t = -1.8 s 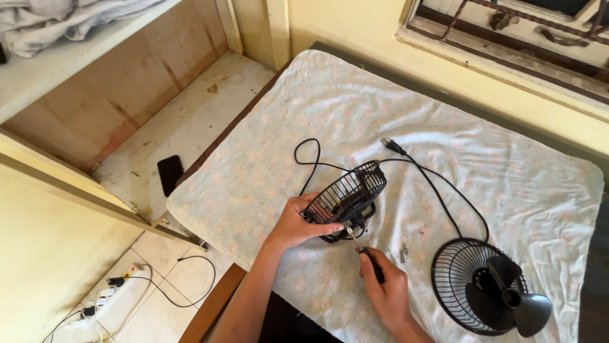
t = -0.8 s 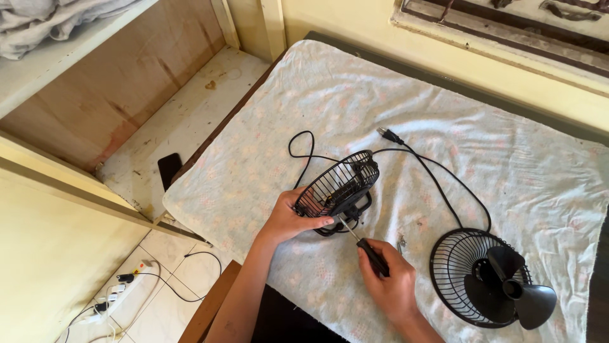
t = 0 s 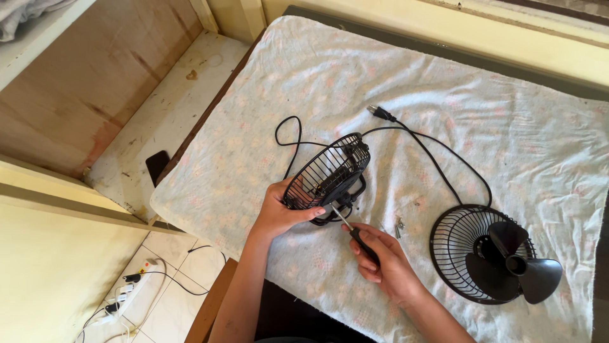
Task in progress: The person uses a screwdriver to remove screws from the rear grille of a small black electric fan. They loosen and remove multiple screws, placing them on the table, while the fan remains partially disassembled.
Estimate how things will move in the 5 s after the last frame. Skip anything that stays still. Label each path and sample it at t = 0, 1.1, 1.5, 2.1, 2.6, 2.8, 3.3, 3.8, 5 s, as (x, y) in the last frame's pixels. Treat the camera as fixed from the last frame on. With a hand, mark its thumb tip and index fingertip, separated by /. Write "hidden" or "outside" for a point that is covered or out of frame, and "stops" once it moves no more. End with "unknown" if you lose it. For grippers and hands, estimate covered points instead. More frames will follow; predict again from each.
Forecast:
right hand: (364, 234)/(345, 229) (365, 225)/(349, 232) (355, 233)/(344, 232) (354, 243)/(360, 223) (367, 226)/(356, 231) (366, 227)/(342, 240) (357, 239)/(355, 220) (374, 221)/(353, 226) (356, 241)/(353, 221)

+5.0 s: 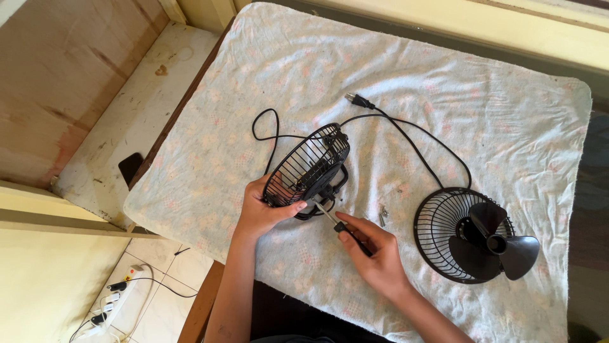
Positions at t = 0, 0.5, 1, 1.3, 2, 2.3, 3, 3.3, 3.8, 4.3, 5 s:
black-handled screwdriver: (342, 227) (341, 227) (343, 227) (369, 222) (327, 219) (338, 218) (349, 231) (414, 254) (413, 243) (403, 220) (404, 222)
small metal screw: hidden hidden hidden hidden hidden hidden (327, 212) (386, 230) (394, 224) hidden hidden
left hand: (302, 206)/(295, 194) (301, 205)/(296, 193) (302, 206)/(295, 193) (304, 207)/(298, 193) (302, 207)/(297, 194) (303, 207)/(296, 199) (307, 208)/(301, 196) (312, 206)/(298, 201) (375, 251)/(373, 244) (381, 257)/(382, 223) (378, 256)/(380, 222)
right hand: (342, 236)/(337, 216) (348, 217)/(328, 237) (341, 236)/(344, 224) (360, 230)/(361, 223) (314, 208)/(319, 197) (318, 206)/(320, 200) (326, 218)/(331, 212) (389, 240)/(393, 231) (397, 232)/(401, 226) (398, 222)/(400, 209) (399, 219)/(401, 206)

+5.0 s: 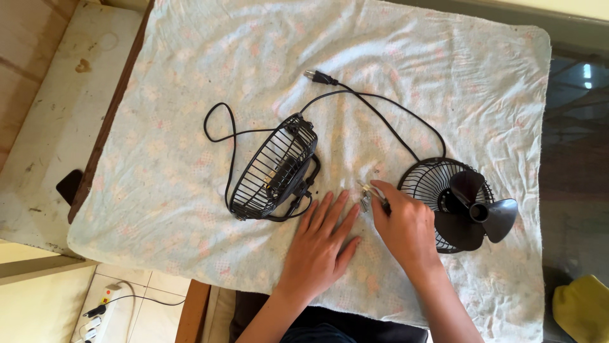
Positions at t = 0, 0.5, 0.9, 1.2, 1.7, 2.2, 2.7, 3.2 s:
black fan body with rear grille and stand: (276, 170) (276, 170) (276, 170) (271, 168) (280, 158) (282, 156) (281, 158) (276, 162)
black-handled screwdriver: (380, 199) (384, 149) (342, 173) (325, 193) (320, 199) (316, 196) stops
left hand: (357, 240)/(355, 205) (352, 240)/(351, 222) (268, 208)/(255, 188) (281, 176)/(278, 132) (290, 163)/(295, 123) (288, 160)/(293, 124) (287, 161)/(292, 126) (287, 164)/(290, 130)
right hand: (374, 197)/(374, 183) (382, 163)/(381, 138) (341, 181)/(338, 162) (325, 202)/(319, 180) (318, 206)/(314, 191) (315, 205)/(310, 188) (317, 200)/(301, 192) (313, 206)/(307, 187)

